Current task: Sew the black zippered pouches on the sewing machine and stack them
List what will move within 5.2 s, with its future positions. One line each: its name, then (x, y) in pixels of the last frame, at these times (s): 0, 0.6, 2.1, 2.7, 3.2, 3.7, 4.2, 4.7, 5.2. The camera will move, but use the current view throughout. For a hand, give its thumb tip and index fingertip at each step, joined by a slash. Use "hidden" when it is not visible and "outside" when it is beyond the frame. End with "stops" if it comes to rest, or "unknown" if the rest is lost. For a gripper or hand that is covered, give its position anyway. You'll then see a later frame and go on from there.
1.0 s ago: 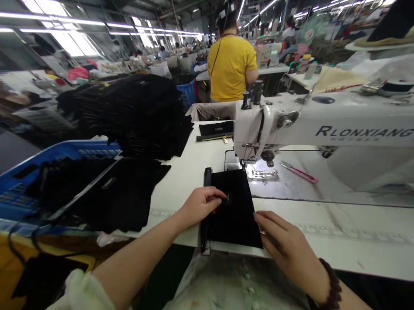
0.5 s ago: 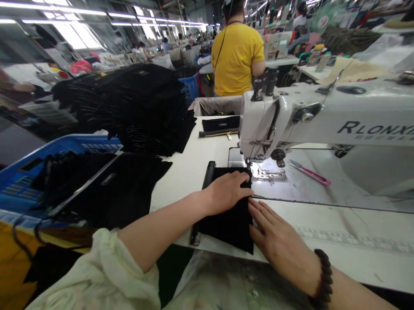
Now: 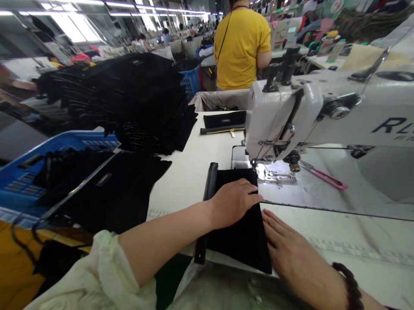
black zippered pouch: (233, 215) (233, 202) (233, 202) (233, 193) (232, 176) (232, 163) (231, 154) (230, 151) (230, 147)
left hand: (255, 200)/(262, 198) (253, 198)/(258, 191) (251, 246)/(254, 236) (248, 239)/(256, 227) (245, 211)/(253, 205) (242, 191)/(251, 187) (243, 178)/(249, 173) (244, 172)/(249, 168) (243, 166)/(242, 164)
right hand: (261, 244)/(245, 241) (261, 227)/(242, 221) (276, 255)/(265, 245) (271, 245)/(263, 242) (263, 220)/(259, 213) (259, 199)/(257, 192) (258, 198)/(255, 187) stops

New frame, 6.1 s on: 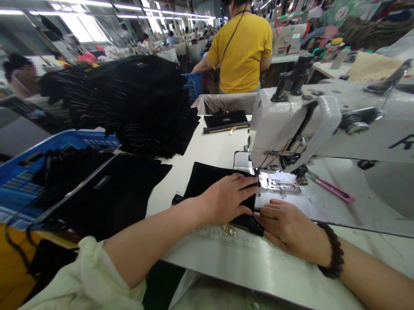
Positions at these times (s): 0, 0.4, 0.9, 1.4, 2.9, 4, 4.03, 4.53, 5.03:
black zippered pouch: (219, 195) (222, 205) (223, 203) (223, 202) (223, 192) (223, 183) (223, 183) (223, 180) (224, 168)
left hand: (252, 212)/(256, 195) (266, 217)/(262, 197) (266, 216)/(260, 200) (263, 221)/(260, 206) (255, 215)/(260, 203) (252, 203)/(259, 194) (252, 205)/(258, 195) (252, 206)/(257, 196) (248, 190)/(255, 182)
right hand: (261, 225)/(255, 226) (271, 220)/(264, 210) (276, 219)/(268, 218) (275, 218)/(266, 216) (278, 215)/(266, 211) (280, 213)/(286, 214) (280, 213)/(285, 211) (271, 204)/(265, 202) (269, 193)/(260, 186)

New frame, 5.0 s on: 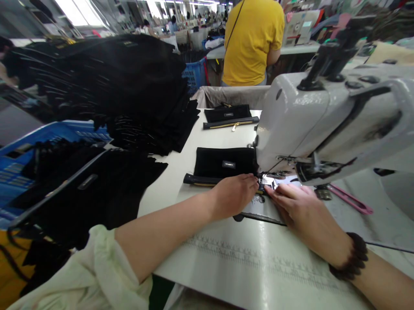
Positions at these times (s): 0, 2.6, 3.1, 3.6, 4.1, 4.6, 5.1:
black zippered pouch: (225, 168) (242, 111) stops
black zippered pouch: (91, 192) (91, 199) (45, 212) outside outside (201, 299) (200, 301)
left hand: (252, 195)/(259, 186) (83, 168)/(81, 169) (35, 182)/(20, 176) outside/(155, 285) outside/(221, 260) (238, 274)/(232, 221) (237, 248)/(229, 230)

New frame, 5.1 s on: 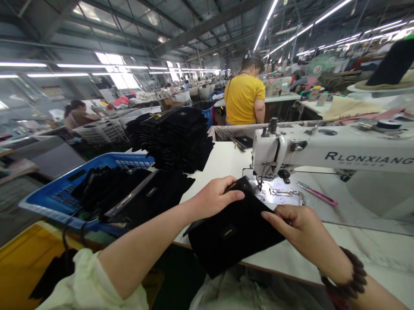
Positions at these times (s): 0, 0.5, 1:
black zippered pouch: (230, 226) (224, 218) (220, 211)
left hand: (244, 192)/(241, 193) (238, 187)/(236, 192) (240, 183)/(238, 186)
right hand: (263, 215)/(288, 233) (264, 223)/(286, 239) (268, 222)/(273, 230)

